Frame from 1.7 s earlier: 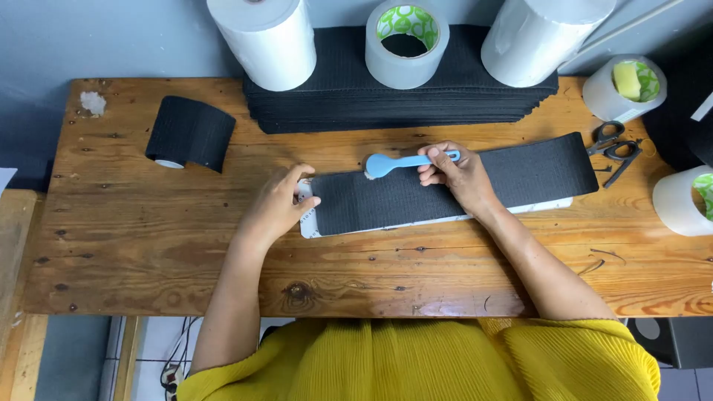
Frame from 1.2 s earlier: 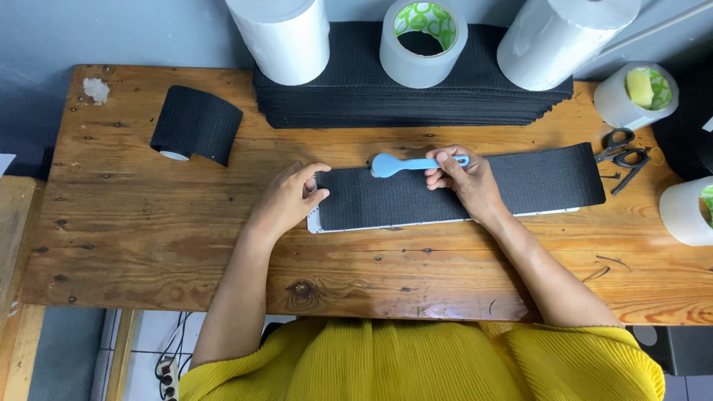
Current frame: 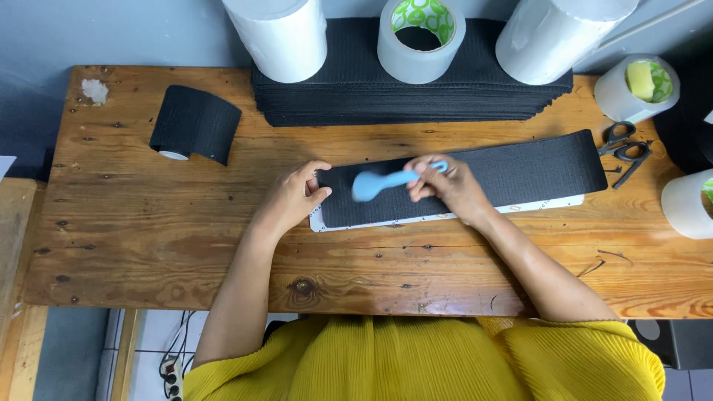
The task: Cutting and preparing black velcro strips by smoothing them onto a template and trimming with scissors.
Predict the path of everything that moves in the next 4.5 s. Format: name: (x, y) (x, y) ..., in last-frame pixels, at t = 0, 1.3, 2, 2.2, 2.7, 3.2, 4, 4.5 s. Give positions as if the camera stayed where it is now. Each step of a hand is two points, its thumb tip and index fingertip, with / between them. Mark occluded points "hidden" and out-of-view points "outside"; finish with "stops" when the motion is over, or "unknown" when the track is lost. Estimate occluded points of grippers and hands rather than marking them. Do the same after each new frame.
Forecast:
light blue brush: (397, 179) (404, 166) (397, 168) (377, 183) (371, 153) (354, 197) (362, 171) (398, 173)
left hand: (325, 193)/(328, 168) (326, 193)/(329, 168) (326, 193)/(329, 168) (326, 193)/(329, 167) (320, 193)/(325, 168) (305, 181)/(324, 170) (319, 198)/(318, 164) (320, 195)/(324, 176)
right hand: (417, 166)/(409, 167) (425, 152)/(417, 156) (416, 152)/(408, 157) (391, 166)/(385, 172) (389, 138)/(380, 143) (367, 177)/(364, 185) (380, 154)/(370, 160) (419, 160)/(409, 165)

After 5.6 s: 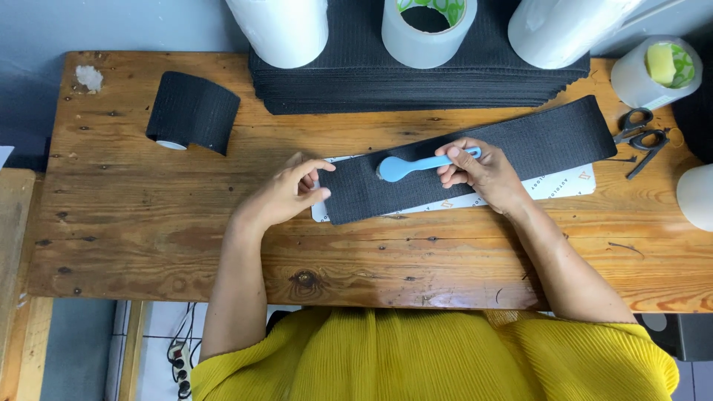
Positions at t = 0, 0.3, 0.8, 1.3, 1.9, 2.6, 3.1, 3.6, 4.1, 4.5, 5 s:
light blue brush: (424, 164) (428, 168) (431, 157) (434, 158) (424, 171) (401, 165) (394, 173) (401, 206) (409, 245) (415, 248) (415, 248)
long black velcro strip: (466, 163) (466, 170) (460, 156) (463, 154) (465, 154) (485, 159) (488, 162) (466, 156) (460, 150) (460, 147) (467, 166)
left hand: (325, 195)/(328, 168) (324, 192)/(328, 161) (309, 161)/(316, 150) (317, 158)/(321, 144) (319, 158)/(324, 144) (333, 165)/(338, 155) (337, 169)/(342, 157) (315, 152)/(324, 146) (319, 158)/(319, 129) (317, 159)/(306, 120) (321, 160)/(311, 126)
right hand: (449, 149)/(438, 155) (449, 149)/(439, 156) (453, 144)/(443, 148) (457, 146)/(446, 150) (443, 157)/(433, 160) (424, 162)/(412, 158) (418, 171)/(405, 166) (413, 189)/(405, 197) (427, 232)/(424, 224) (443, 182)/(436, 167) (467, 140)/(474, 134)

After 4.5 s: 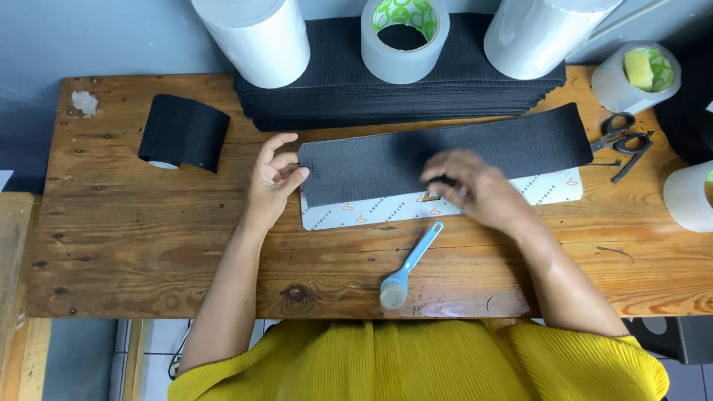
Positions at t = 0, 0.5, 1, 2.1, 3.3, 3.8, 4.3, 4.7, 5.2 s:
long black velcro strip: (446, 157) (454, 176) (455, 169) (458, 170) (462, 168) (463, 168) (455, 169) (449, 172) (448, 170)
left hand: (307, 173)/(295, 136) (310, 174)/(299, 142) (319, 183)/(306, 144) (312, 180)/(302, 142) (310, 182)/(301, 137) (310, 177)/(310, 152) (306, 172)/(299, 143) (305, 170)/(300, 146) (311, 178)/(303, 139)
right hand: (429, 192)/(421, 178) (454, 149)/(460, 144) (471, 138)/(467, 140) (476, 137)/(473, 141) (476, 137)/(474, 137) (474, 138)/(471, 139) (473, 138)/(469, 140) stops

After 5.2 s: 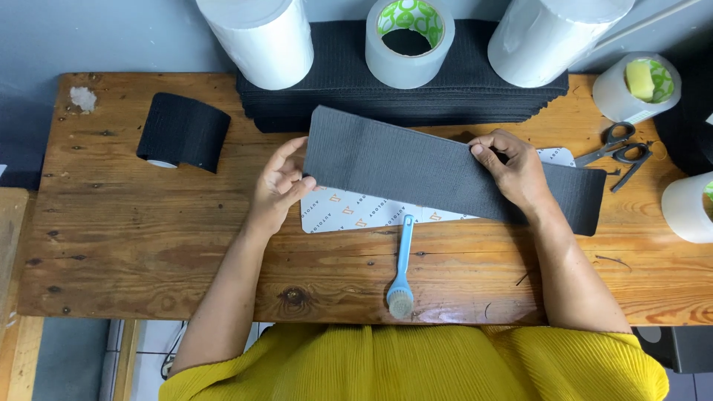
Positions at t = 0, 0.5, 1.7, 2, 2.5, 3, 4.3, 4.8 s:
long black velcro strip: (451, 176) (438, 169) (417, 65) (394, 162) (299, 204) (290, 207) (285, 205) (284, 206)
left hand: (314, 181)/(306, 141) (337, 178)/(345, 171) outside/(264, 4) (447, 57)/(428, 24) (399, 152)/(382, 151) (390, 156)/(373, 160) (392, 155)/(366, 165) (391, 156)/(366, 161)
right hand: (473, 146)/(468, 147) (469, 148)/(465, 145) (432, 196)/(427, 177) (460, 169)/(443, 161) (446, 197)/(427, 196) (430, 206)/(425, 210) (469, 185)/(462, 185) (641, 152)/(623, 131)

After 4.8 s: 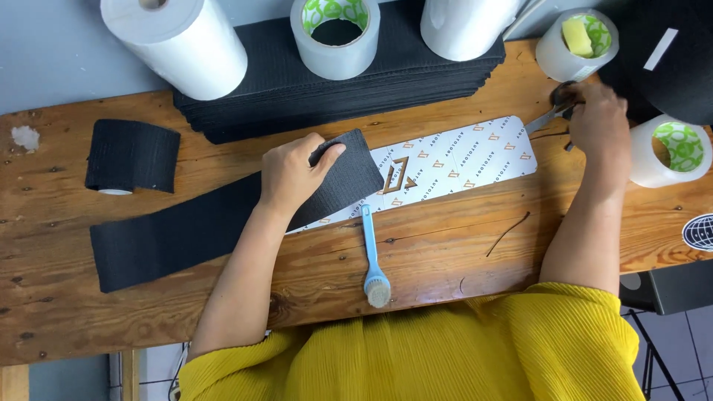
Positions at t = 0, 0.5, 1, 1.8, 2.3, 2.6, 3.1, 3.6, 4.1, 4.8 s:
long black velcro strip: (241, 215) (236, 217) (235, 217) (233, 217) (227, 215) (219, 215) (217, 212) (218, 209) stops
black-handled scissors: (556, 110) (549, 123) (548, 132) (609, 93) (437, 127) (399, 159) (383, 188) stops
left hand: (341, 148)/(319, 157) (339, 149)/(319, 155) (336, 148)/(319, 153) (332, 144)/(312, 152) (311, 132)/(295, 146) (298, 126)/(282, 145) stops
right hand: (588, 107)/(569, 90) (576, 124)/(559, 104) (573, 134)/(565, 116) (619, 115)/(637, 103) (434, 152)/(441, 151) (395, 193)/(402, 187) (381, 231)/(400, 208) (378, 231)/(396, 207) (379, 229)/(395, 205) (384, 231)/(396, 207)

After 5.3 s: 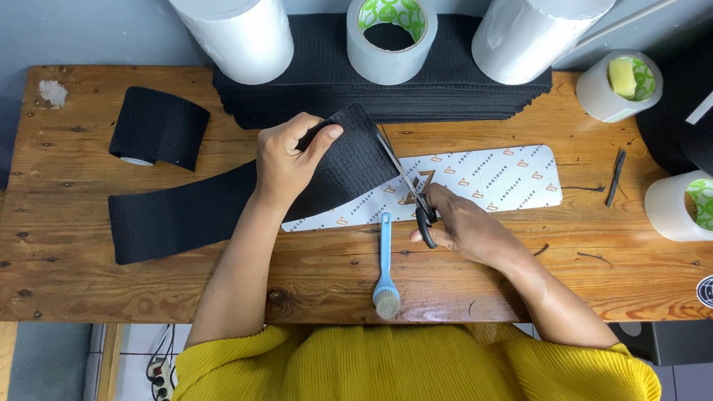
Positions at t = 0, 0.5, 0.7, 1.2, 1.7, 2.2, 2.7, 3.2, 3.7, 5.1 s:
left hand: (338, 121)/(328, 135) (337, 122)/(327, 134) (338, 123)/(327, 135) (336, 122)/(327, 134) (340, 125)/(329, 135) (337, 125)/(329, 135) (342, 128)/(331, 134) (337, 125)/(330, 135) (336, 125)/(330, 134) (353, 134)/(344, 137)

